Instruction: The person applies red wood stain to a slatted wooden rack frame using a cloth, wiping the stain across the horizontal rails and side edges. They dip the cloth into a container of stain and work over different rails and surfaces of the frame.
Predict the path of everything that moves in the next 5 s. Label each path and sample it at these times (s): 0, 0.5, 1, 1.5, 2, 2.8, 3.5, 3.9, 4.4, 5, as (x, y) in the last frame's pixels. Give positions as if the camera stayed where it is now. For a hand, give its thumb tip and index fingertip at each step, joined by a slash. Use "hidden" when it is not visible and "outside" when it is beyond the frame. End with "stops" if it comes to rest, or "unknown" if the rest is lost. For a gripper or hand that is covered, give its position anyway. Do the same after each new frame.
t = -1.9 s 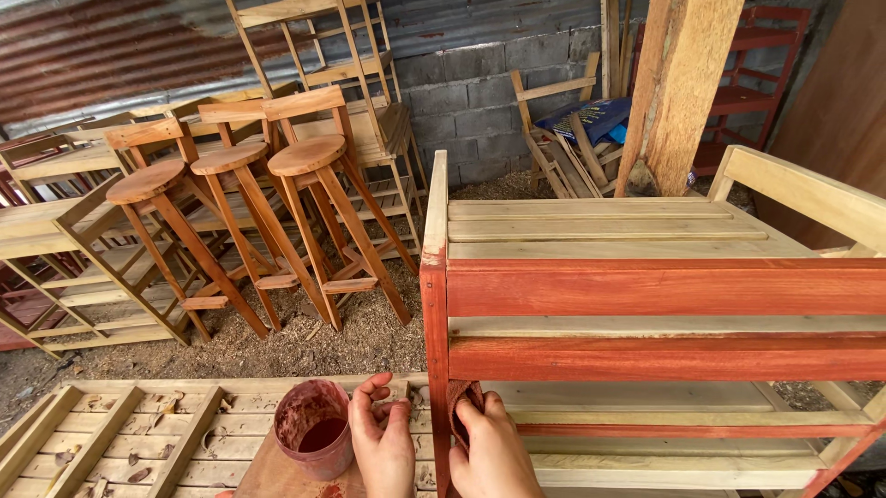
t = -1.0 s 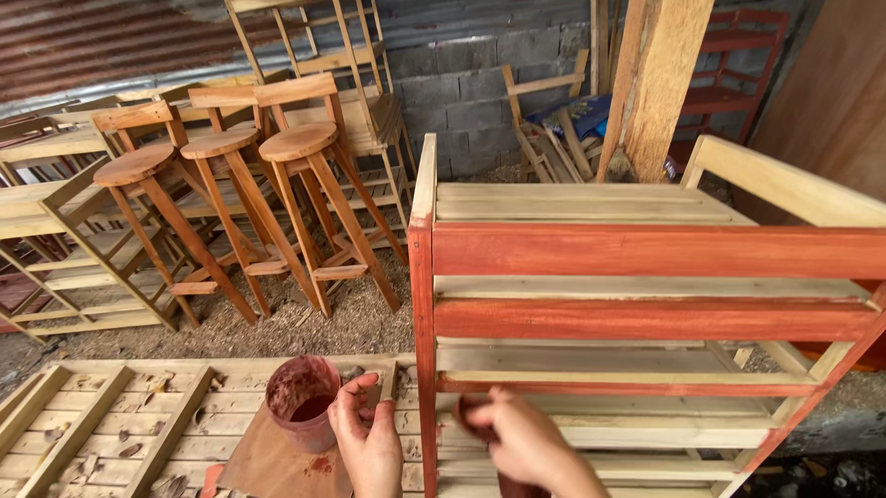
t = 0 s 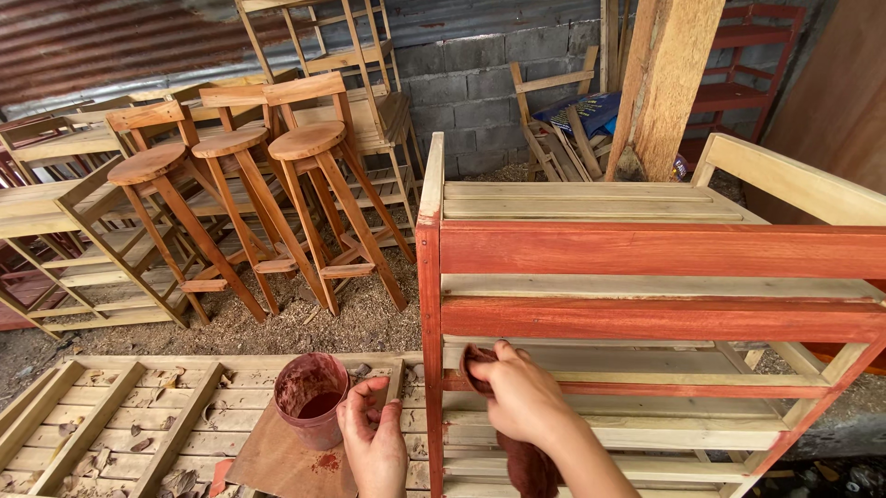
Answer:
red-stained cloth rag: (526, 459) (526, 401) (498, 435) (494, 415) (494, 417) (505, 416) (500, 438) (520, 448) (518, 443) (466, 372)
left hand: (396, 403)/(384, 383) (419, 393)/(409, 372) (462, 403)/(470, 399) (457, 402)/(467, 415) (446, 405)/(463, 407) (472, 396)/(481, 404) (474, 433)/(456, 427) (428, 421)/(421, 414) (438, 412)/(435, 405) (445, 420)/(438, 411)
right hand: (507, 408)/(469, 381) (475, 401)/(473, 387) (486, 398)/(478, 385) (482, 356)/(502, 346) (459, 343)/(491, 336) (492, 352)/(516, 357) (476, 394)/(471, 359) (497, 395)/(489, 394) (482, 392)/(476, 382) (488, 400)/(467, 372)

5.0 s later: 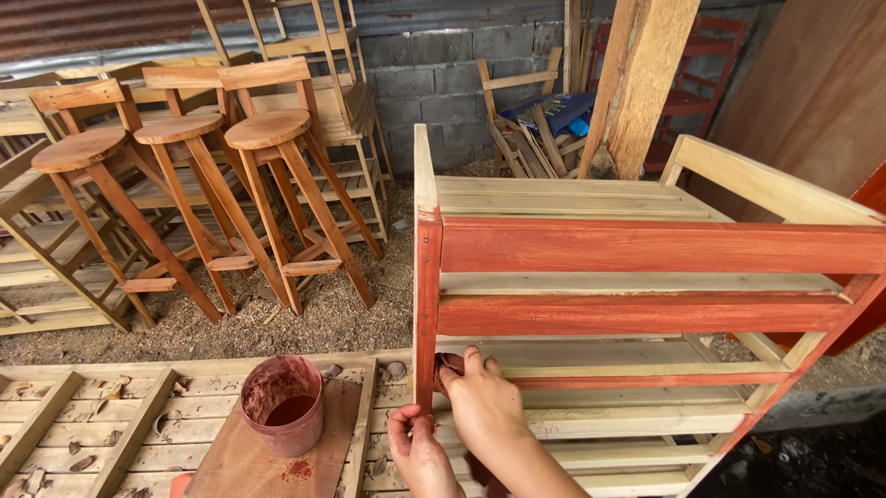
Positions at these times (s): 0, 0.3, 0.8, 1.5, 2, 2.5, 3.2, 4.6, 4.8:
red-stained cloth rag: (448, 371) (518, 466) (707, 471) (496, 371) (472, 378) (648, 465) (614, 392) (748, 363) (740, 478)
left hand: (425, 420)/(418, 411) (436, 418)/(428, 409) (478, 428)/(472, 418) (409, 429)/(407, 421) (410, 429)/(406, 421) (509, 437)/(497, 422) (610, 412)/(595, 364) (599, 391)/(602, 382) (600, 390)/(603, 382)
right hand: (471, 398)/(449, 371) (539, 407)/(507, 373) (712, 408)/(680, 364) (507, 399)/(509, 359) (484, 418)/(466, 369) (653, 414)/(644, 369) (627, 421)/(615, 384) (770, 396)/(751, 361) (768, 390)/(749, 359)

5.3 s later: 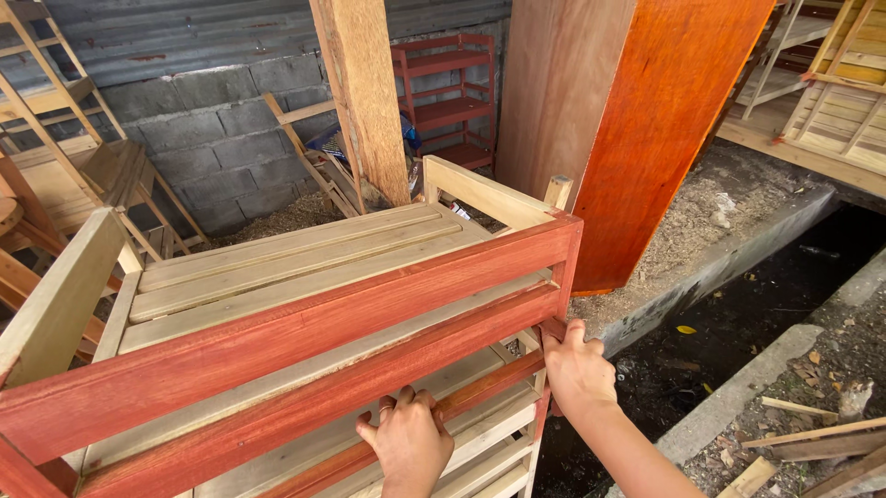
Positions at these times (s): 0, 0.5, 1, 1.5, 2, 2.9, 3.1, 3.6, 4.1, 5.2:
red-stained cloth rag: (552, 332) (563, 449) (550, 437) (544, 450) (531, 428) (541, 426) (519, 452) (362, 440) outside outside
left hand: (431, 426)/(432, 414) (429, 428)/(430, 415) (429, 423)/(428, 414) (429, 422)/(428, 414) (430, 421)/(427, 407) (435, 425)/(433, 416) (438, 421)/(436, 407) (306, 489)/(318, 455) outside outside
right hand: (565, 371)/(552, 335) (567, 363)/(554, 337) (547, 379)/(541, 353) (551, 390)/(543, 369) (528, 371)/(531, 344) (540, 384)/(533, 349) (519, 409)/(505, 370) (379, 483)/(357, 430) outside outside

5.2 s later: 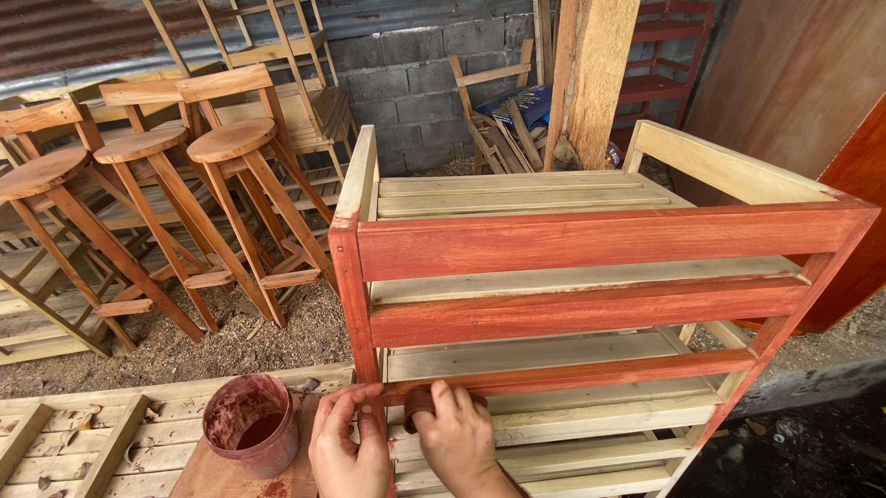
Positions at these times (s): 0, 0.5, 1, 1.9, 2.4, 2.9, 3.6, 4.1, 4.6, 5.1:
red-stained cloth rag: (418, 407) (499, 404) (598, 410) (671, 453) (631, 464) (630, 425) (678, 432) (697, 438) (677, 391) (687, 446)
left hand: (363, 411)/(373, 390) (449, 411)/(462, 399) (524, 391)/(531, 381) (565, 404)/(573, 394) (568, 416)/(574, 413) (588, 389)/(597, 380) (664, 404)/(667, 394) (688, 403)/(680, 408) (639, 326)/(673, 332) (679, 382)/(671, 369)
right hand: (427, 417)/(425, 410) (507, 420)/(508, 416) (604, 415)/(610, 407) (700, 399)/(696, 384) (624, 422)/(612, 404) (658, 395)/(651, 392) (683, 380)/(671, 377) (698, 385)/(695, 378) (739, 429)/(655, 388) (697, 423)/(662, 403)

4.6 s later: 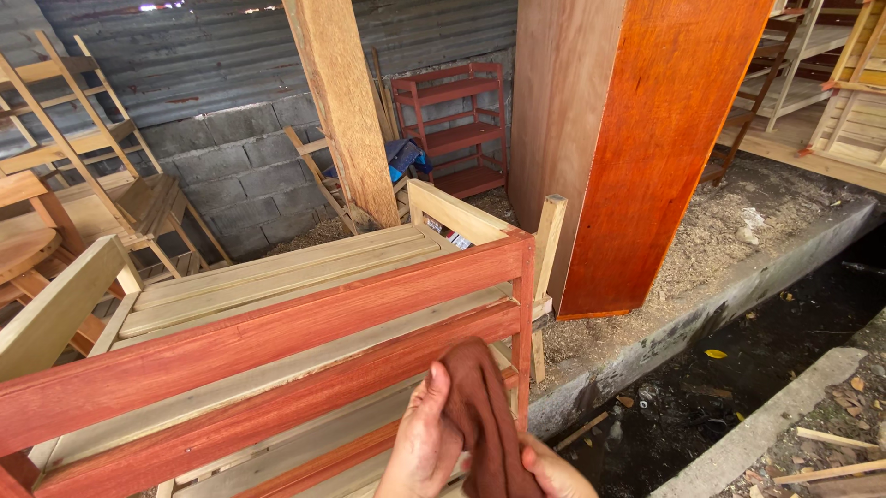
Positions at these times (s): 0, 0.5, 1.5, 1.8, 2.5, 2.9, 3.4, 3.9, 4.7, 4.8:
red-stained cloth rag: (485, 422) (521, 466) (512, 445) (509, 452) (511, 464) (511, 453) (531, 464) (543, 449) (493, 468) (472, 475)
left hand: (432, 374)/(465, 368) (504, 405)/(499, 394) (505, 387)/(496, 365) (503, 394)/(501, 369) (504, 389)/(504, 387) (485, 396)/(483, 385) (517, 408)/(493, 384) (496, 401)/(475, 371) (453, 444)/(437, 396) (434, 455)/(416, 404)
right hand: (537, 441)/(484, 420) (520, 443)/(497, 430) (517, 438)/(509, 431) (512, 439)/(500, 430) (512, 437)/(503, 429) (522, 430)/(506, 421) (537, 432)/(519, 416) (548, 414)/(519, 407) (509, 432)/(497, 431) (494, 439)/(483, 441)

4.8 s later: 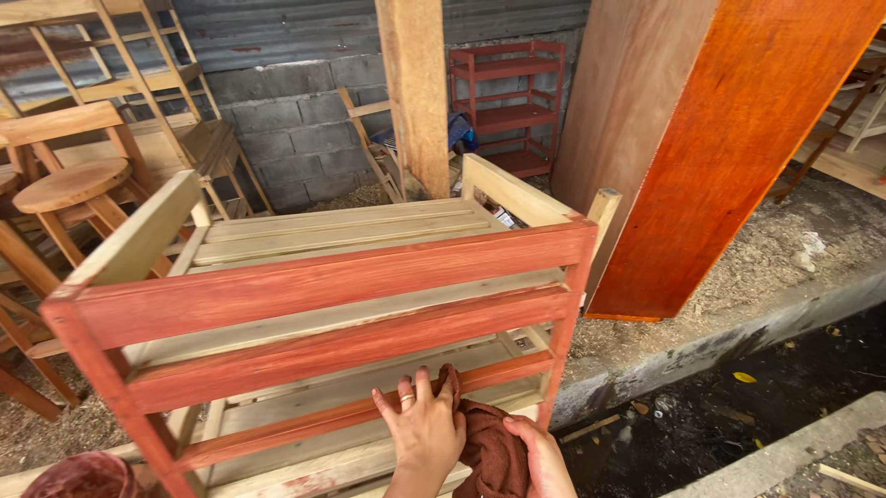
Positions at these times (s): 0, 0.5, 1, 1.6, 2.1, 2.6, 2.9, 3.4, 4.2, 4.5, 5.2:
red-stained cloth rag: (487, 445) (370, 477) (300, 491) (303, 489) (269, 493) outside outside (299, 475) (337, 494) (269, 428) (409, 394)
left hand: (455, 420)/(443, 370) (328, 453)/(310, 415) (233, 460)/(223, 428) (233, 484)/(225, 438) outside (193, 461)/(206, 440) (190, 455)/(216, 442) (283, 477)/(290, 460) (263, 487)/(231, 475) (259, 493)/(259, 440) (399, 416)/(391, 388)
right hand: (512, 417)/(500, 417) (397, 444)/(389, 446) (315, 451)/(328, 439) (314, 446)/(330, 434) (309, 428)/(310, 419) outside/(272, 484) (278, 492)/(270, 476) (294, 432)/(278, 421) (273, 470)/(257, 427) (287, 455)/(265, 424) (428, 431)/(408, 386)

